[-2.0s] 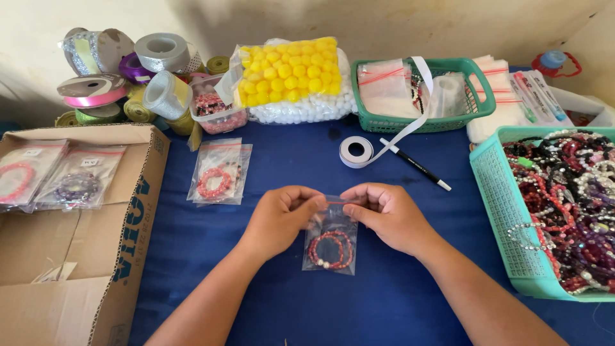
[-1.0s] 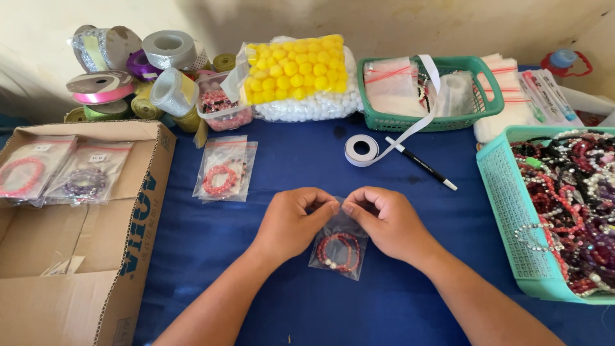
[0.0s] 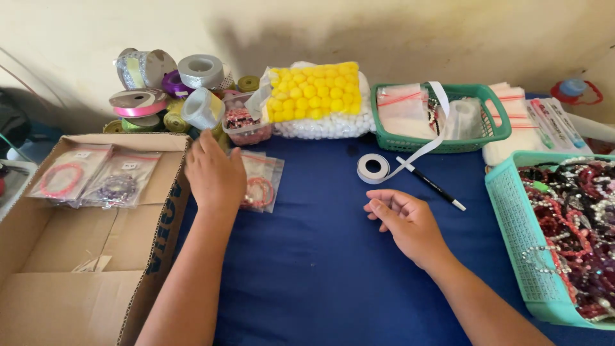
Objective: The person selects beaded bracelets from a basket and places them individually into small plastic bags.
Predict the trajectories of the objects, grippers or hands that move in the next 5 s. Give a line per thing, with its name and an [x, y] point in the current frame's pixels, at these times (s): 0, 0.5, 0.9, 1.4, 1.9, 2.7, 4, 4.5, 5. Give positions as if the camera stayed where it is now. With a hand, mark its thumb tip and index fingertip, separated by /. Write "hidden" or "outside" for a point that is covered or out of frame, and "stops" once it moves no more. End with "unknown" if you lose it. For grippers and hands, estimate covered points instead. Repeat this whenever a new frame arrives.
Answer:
small plastic bag with red and white bead bracelet: [254, 187] [269, 181] [248, 169] [235, 161] [235, 160] [224, 178] stops
red beaded bracelet: hidden hidden hidden hidden hidden hidden [541, 190] [359, 208] [364, 220]
left hand: [239, 151]/[219, 138] [262, 174]/[255, 153] [249, 157]/[235, 142] [253, 171]/[229, 151] [256, 173]/[206, 139] [386, 227]/[378, 197] [528, 181]/[528, 182] [351, 195]/[357, 191] [360, 213]/[367, 204]
right hand: [376, 203]/[367, 196] [375, 204]/[367, 197] [380, 201]/[367, 199] [376, 203]/[366, 200] [375, 205]/[366, 199] [398, 223]/[407, 203] [590, 171]/[579, 171] [371, 217]/[371, 213] [372, 226]/[368, 206]

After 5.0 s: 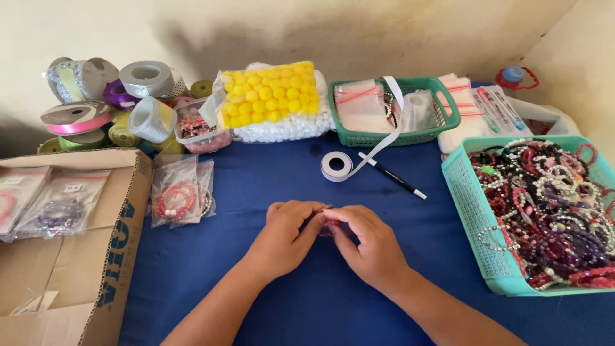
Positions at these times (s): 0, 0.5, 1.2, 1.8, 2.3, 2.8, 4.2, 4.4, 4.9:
red beaded bracelet: [326, 224] [322, 218] [316, 229] [311, 229] [311, 229] [311, 229] [311, 229] [309, 227] [317, 209]
small clear zip bag: hidden hidden hidden [352, 95] [302, 177] [308, 174] [289, 214] [280, 215] [289, 215]
left hand: [320, 218]/[326, 209] [327, 222]/[327, 223] [309, 214]/[312, 192] [299, 197]/[299, 189] [302, 200]/[305, 197] [311, 210]/[318, 205] [308, 239]/[300, 186] [296, 242]/[284, 186] [301, 239]/[295, 189]
right hand: [333, 230]/[327, 211] [335, 223]/[329, 214] [367, 115]/[368, 106] [364, 99]/[368, 96] [316, 212]/[313, 202] [321, 209]/[324, 201] [313, 213]/[314, 192] [312, 242]/[310, 210] [315, 224]/[315, 204]

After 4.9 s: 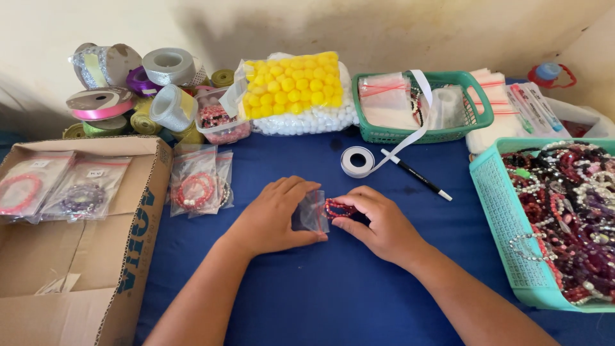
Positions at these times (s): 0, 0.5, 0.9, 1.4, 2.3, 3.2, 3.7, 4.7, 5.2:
red beaded bracelet: [339, 208] [333, 213] [329, 218] [319, 226] [325, 220] [333, 227] [349, 212] [342, 223] [339, 228]
small clear zip bag: [310, 213] [314, 218] [311, 220] [309, 221] [319, 217] [326, 221] [334, 198] [349, 207] [344, 206]
left hand: [322, 238]/[317, 186] [327, 248]/[323, 183] [322, 250]/[326, 184] [320, 249]/[323, 179] [338, 244]/[330, 162] [351, 253]/[342, 169] [345, 229]/[342, 209] [340, 219]/[339, 214] [324, 191]/[330, 181]
right hand: [337, 223]/[338, 203] [337, 229]/[339, 200] [333, 233]/[333, 214] [338, 229]/[331, 198] [341, 216]/[336, 205] [343, 219]/[335, 196] [352, 200]/[361, 204] [346, 208]/[361, 191] [360, 196]/[352, 196]

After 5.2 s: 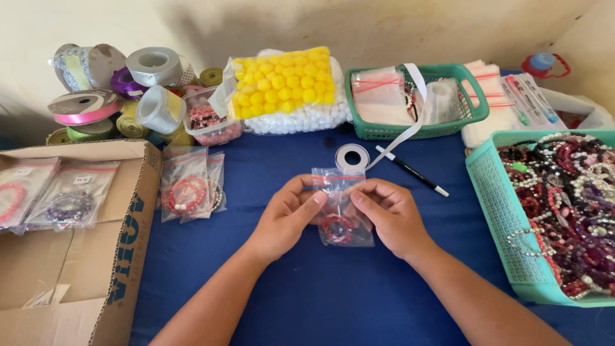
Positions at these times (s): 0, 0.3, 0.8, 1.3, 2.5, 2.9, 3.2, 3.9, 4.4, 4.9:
red beaded bracelet: [336, 230] [337, 231] [348, 206] [341, 224] [320, 249] [318, 246] [318, 246] [320, 245] [312, 243] [300, 237]
small clear zip bag: [341, 208] [341, 211] [355, 188] [345, 207] [327, 239] [326, 234] [326, 233] [328, 237] [321, 230] [310, 213]
left hand: [320, 193]/[326, 182] [324, 196]/[326, 187] [331, 218]/[333, 221] [329, 204]/[330, 195] [333, 206]/[337, 205] [321, 200]/[325, 199] [316, 200]/[320, 201] [326, 204]/[331, 201] [313, 196]/[318, 195] [298, 182]/[299, 171]
right hand: [357, 197]/[349, 197] [357, 196]/[350, 191] [375, 178]/[371, 175] [362, 190]/[358, 187] [342, 206]/[341, 209] [345, 203]/[343, 207] [345, 204]/[345, 206] [342, 208]/[340, 208] [348, 206]/[347, 207] [315, 239]/[316, 212]

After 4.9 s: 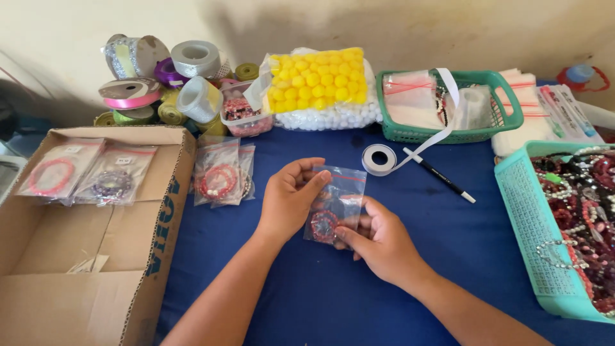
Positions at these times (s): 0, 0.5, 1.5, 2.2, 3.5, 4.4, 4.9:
red beaded bracelet: [325, 226] [252, 184] [216, 186] stops
small clear zip bag: [335, 205] [259, 163] [222, 173] stops
silver and black beaded bracelet: hidden hidden hidden hidden [492, 191] [383, 228] [383, 228]
left hand: [326, 174]/[326, 164] [212, 126]/[185, 109] [357, 224]/[358, 196] [537, 206]/[534, 201] [484, 193]/[481, 188] [364, 188]/[361, 189] [361, 186]/[359, 188]
right hand: [339, 230]/[340, 204] [260, 186]/[262, 162] [384, 218]/[389, 197] [600, 195]/[597, 190] [514, 189]/[512, 179] [436, 109]/[436, 101] [423, 99]/[435, 91]

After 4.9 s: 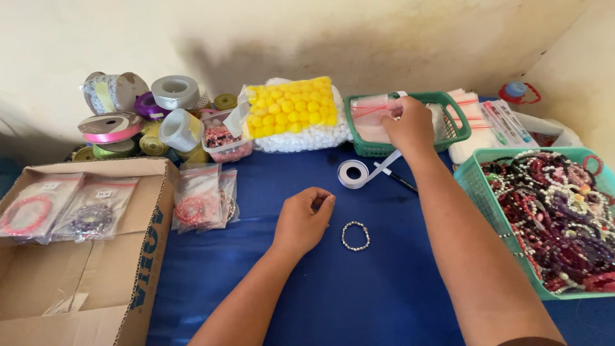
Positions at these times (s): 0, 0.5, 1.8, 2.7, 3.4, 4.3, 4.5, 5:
small clear zip bag: hidden [374, 113] [334, 181] [326, 183] [319, 185] [315, 194] [314, 193] [332, 196]
left hand: [333, 198]/[332, 200] [332, 199]/[331, 200] [319, 191]/[319, 185] [344, 210]/[345, 207] [341, 207]/[337, 207] [340, 209]/[336, 214] [340, 209]/[335, 218] [359, 222]/[340, 221]
right hand: [383, 117]/[392, 109] [378, 116]/[387, 117] [353, 206]/[356, 196] [345, 219]/[342, 200] [344, 219]/[338, 198] [346, 216]/[342, 196] [351, 214]/[341, 192] [362, 198]/[358, 188]

